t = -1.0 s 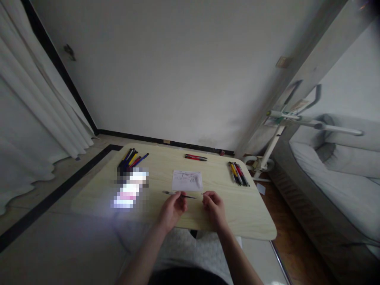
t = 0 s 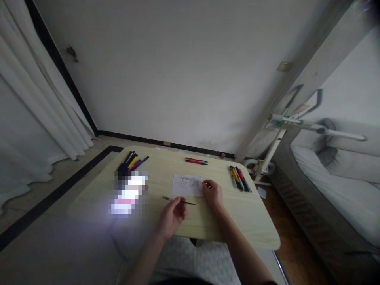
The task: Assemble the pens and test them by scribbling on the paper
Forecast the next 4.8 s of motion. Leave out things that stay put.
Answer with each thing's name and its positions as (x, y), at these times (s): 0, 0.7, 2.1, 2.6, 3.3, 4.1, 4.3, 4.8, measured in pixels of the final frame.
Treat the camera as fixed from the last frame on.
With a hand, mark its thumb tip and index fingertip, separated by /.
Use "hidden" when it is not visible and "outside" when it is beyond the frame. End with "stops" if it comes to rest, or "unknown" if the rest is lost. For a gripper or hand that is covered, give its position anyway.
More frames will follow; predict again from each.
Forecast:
left hand: (180, 200)/(184, 201) (181, 200)/(185, 200) (183, 200)/(187, 201) (185, 201)/(188, 202) (187, 202)/(187, 204) (168, 196)/(189, 202) (168, 195)/(190, 201) (172, 196)/(186, 199)
right hand: (204, 183)/(203, 183) (206, 182)/(205, 190) (196, 210)/(196, 206) (197, 210)/(197, 210) stops

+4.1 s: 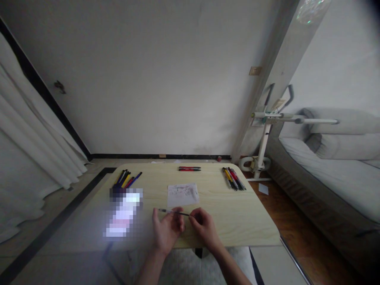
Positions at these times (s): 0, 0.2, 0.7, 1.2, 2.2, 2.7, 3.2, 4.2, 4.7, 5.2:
left hand: (160, 208)/(182, 211) (161, 208)/(183, 210) (165, 208)/(178, 209) (165, 208)/(177, 209) (167, 208)/(177, 205) (169, 208)/(176, 205) (166, 209)/(177, 207) (167, 209)/(173, 207) stops

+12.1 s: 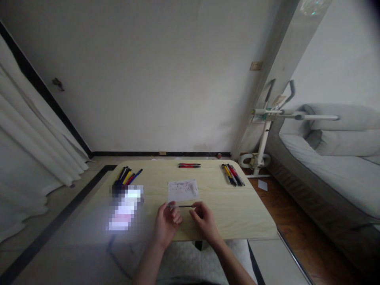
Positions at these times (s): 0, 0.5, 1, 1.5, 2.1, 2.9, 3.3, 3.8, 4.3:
thin pen with clear barrel and dark refill: (180, 207) (182, 207) (184, 207) (183, 207) (185, 207) (190, 206) (194, 206) stops
left hand: (170, 204)/(175, 204) (171, 204)/(176, 204) (172, 204)/(177, 204) (172, 204)/(177, 205) (173, 204)/(178, 204) (179, 206)/(186, 206) (182, 208)/(190, 207) (185, 211)/(188, 224) (191, 214)/(193, 217)
right hand: (192, 211)/(193, 208) (194, 209)/(193, 211) (196, 208)/(195, 209) (195, 209)/(194, 209) (195, 209)/(195, 208) (201, 206)/(197, 204) (200, 207)/(197, 207) (199, 203)/(196, 203) (202, 203)/(198, 202)

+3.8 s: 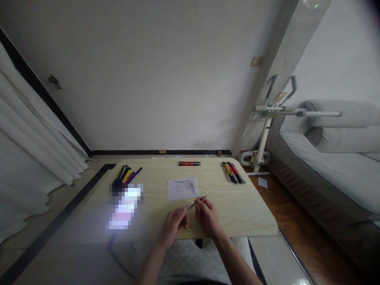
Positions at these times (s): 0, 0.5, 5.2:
thin pen with clear barrel and dark refill: (195, 203) (196, 205) (195, 214)
left hand: (185, 210)/(188, 222) (190, 212)/(193, 216) unknown

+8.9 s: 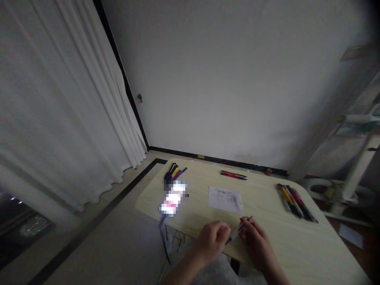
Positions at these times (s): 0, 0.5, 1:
left hand: (227, 229)/(231, 234) (197, 211)/(200, 211) (222, 233)/(222, 234)

